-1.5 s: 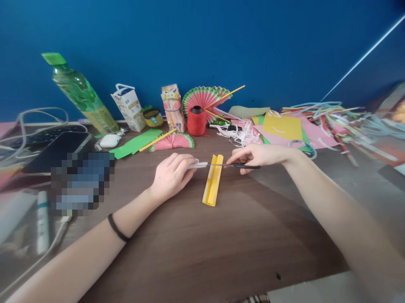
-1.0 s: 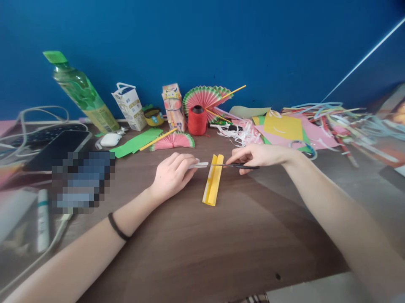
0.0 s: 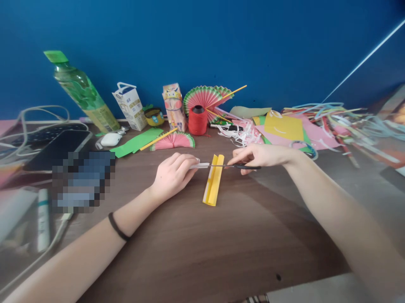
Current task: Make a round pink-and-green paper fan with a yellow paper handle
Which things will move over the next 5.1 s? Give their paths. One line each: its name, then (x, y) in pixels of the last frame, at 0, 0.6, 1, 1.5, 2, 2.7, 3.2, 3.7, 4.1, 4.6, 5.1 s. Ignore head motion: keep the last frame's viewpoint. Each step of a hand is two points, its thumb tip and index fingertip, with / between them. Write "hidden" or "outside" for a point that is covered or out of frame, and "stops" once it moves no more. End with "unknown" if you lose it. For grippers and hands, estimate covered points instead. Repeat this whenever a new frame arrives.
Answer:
black-handled scissors: (235, 166) (234, 166) (235, 165) (230, 162) (232, 156) (236, 145) stops
white double-sided tape roll: (192, 165) (193, 165) (191, 160) (188, 158) (184, 150) (198, 152) (199, 159) (202, 161) (205, 165) (200, 164) (207, 163)
left hand: (194, 168)/(198, 163) (195, 169)/(199, 163) (196, 167)/(197, 158) (193, 164)/(194, 157) (186, 159)/(186, 150) (200, 159)/(201, 157) (205, 164)/(202, 162) (213, 170)/(207, 167) (210, 172)/(208, 168) (204, 168)/(202, 164) (211, 170)/(208, 163)
right hand: (238, 175)/(224, 169) (239, 174)/(224, 168) (237, 173)/(224, 167) (233, 174)/(222, 161) unknown

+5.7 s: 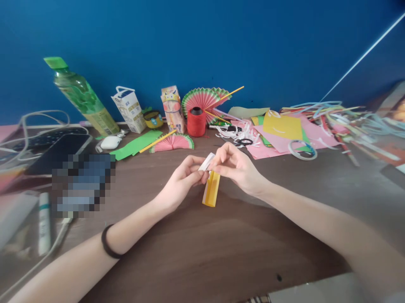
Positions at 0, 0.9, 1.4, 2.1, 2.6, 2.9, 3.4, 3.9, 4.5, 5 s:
white double-sided tape roll: (206, 163) (175, 161) stops
folded yellow paper strip: (212, 183) (218, 188) (203, 167) (207, 152) (206, 152) (206, 153) (205, 158) stops
left hand: (205, 170)/(207, 165) (201, 170)/(201, 170) (197, 170)/(199, 167) (196, 168)/(206, 163) (200, 165)/(208, 160) stops
right hand: (214, 167)/(225, 161) (213, 164)/(215, 140) (210, 175)/(206, 143) (211, 164)/(212, 152) (206, 165)/(211, 158) stops

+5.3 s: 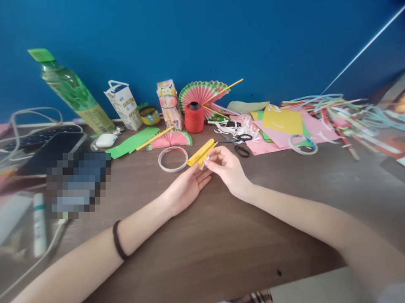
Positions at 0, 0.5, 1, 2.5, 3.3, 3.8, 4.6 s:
right hand: (205, 163)/(209, 157) (205, 162)/(209, 157) (205, 162)/(209, 158) (211, 155)/(213, 150) (205, 162)/(210, 156) stops

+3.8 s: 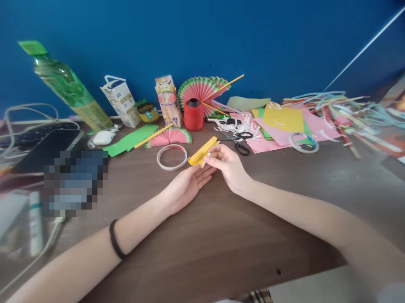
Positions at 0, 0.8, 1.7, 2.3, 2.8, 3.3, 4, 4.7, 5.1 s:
left hand: (203, 164)/(211, 156) (202, 164)/(211, 157) (206, 172)/(213, 163) (207, 170)/(212, 164) (203, 166)/(210, 162) (203, 167)/(210, 161) (204, 168)/(212, 161) (205, 169)/(213, 163) (207, 170)/(215, 165)

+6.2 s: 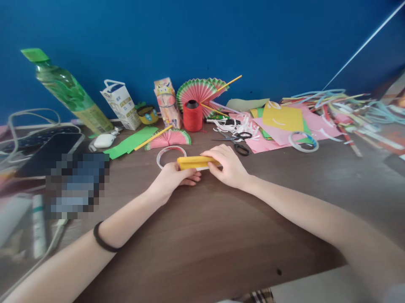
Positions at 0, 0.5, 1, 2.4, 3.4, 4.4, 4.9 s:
left hand: (198, 171)/(199, 169) (201, 169)/(201, 169) (201, 169)/(201, 167) (201, 170)/(200, 170) (199, 173)/(199, 169) (218, 231)/(241, 274) unknown
right hand: (210, 163)/(201, 158) (204, 170)/(202, 170) (203, 168)/(202, 174) (203, 170)/(197, 159) (204, 165)/(200, 160) stops

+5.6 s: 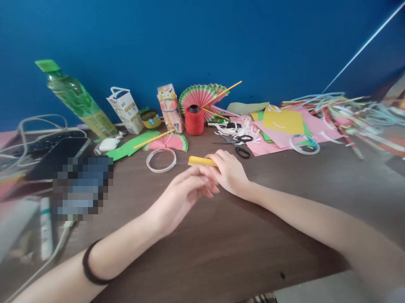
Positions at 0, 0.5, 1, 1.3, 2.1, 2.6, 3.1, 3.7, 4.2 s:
left hand: (211, 179)/(214, 181) (201, 170)/(195, 164) (197, 164)/(197, 168) (201, 166)/(202, 166) (205, 171)/(205, 169) (203, 171)/(204, 171) (203, 172)/(203, 173) (202, 174)/(203, 174) (200, 178)/(204, 175)
right hand: (210, 164)/(206, 160) (210, 164)/(207, 160) (207, 170)/(203, 168) (207, 165)/(202, 164) (208, 168)/(201, 169) (209, 168)/(207, 171) (207, 169)/(207, 175) stops

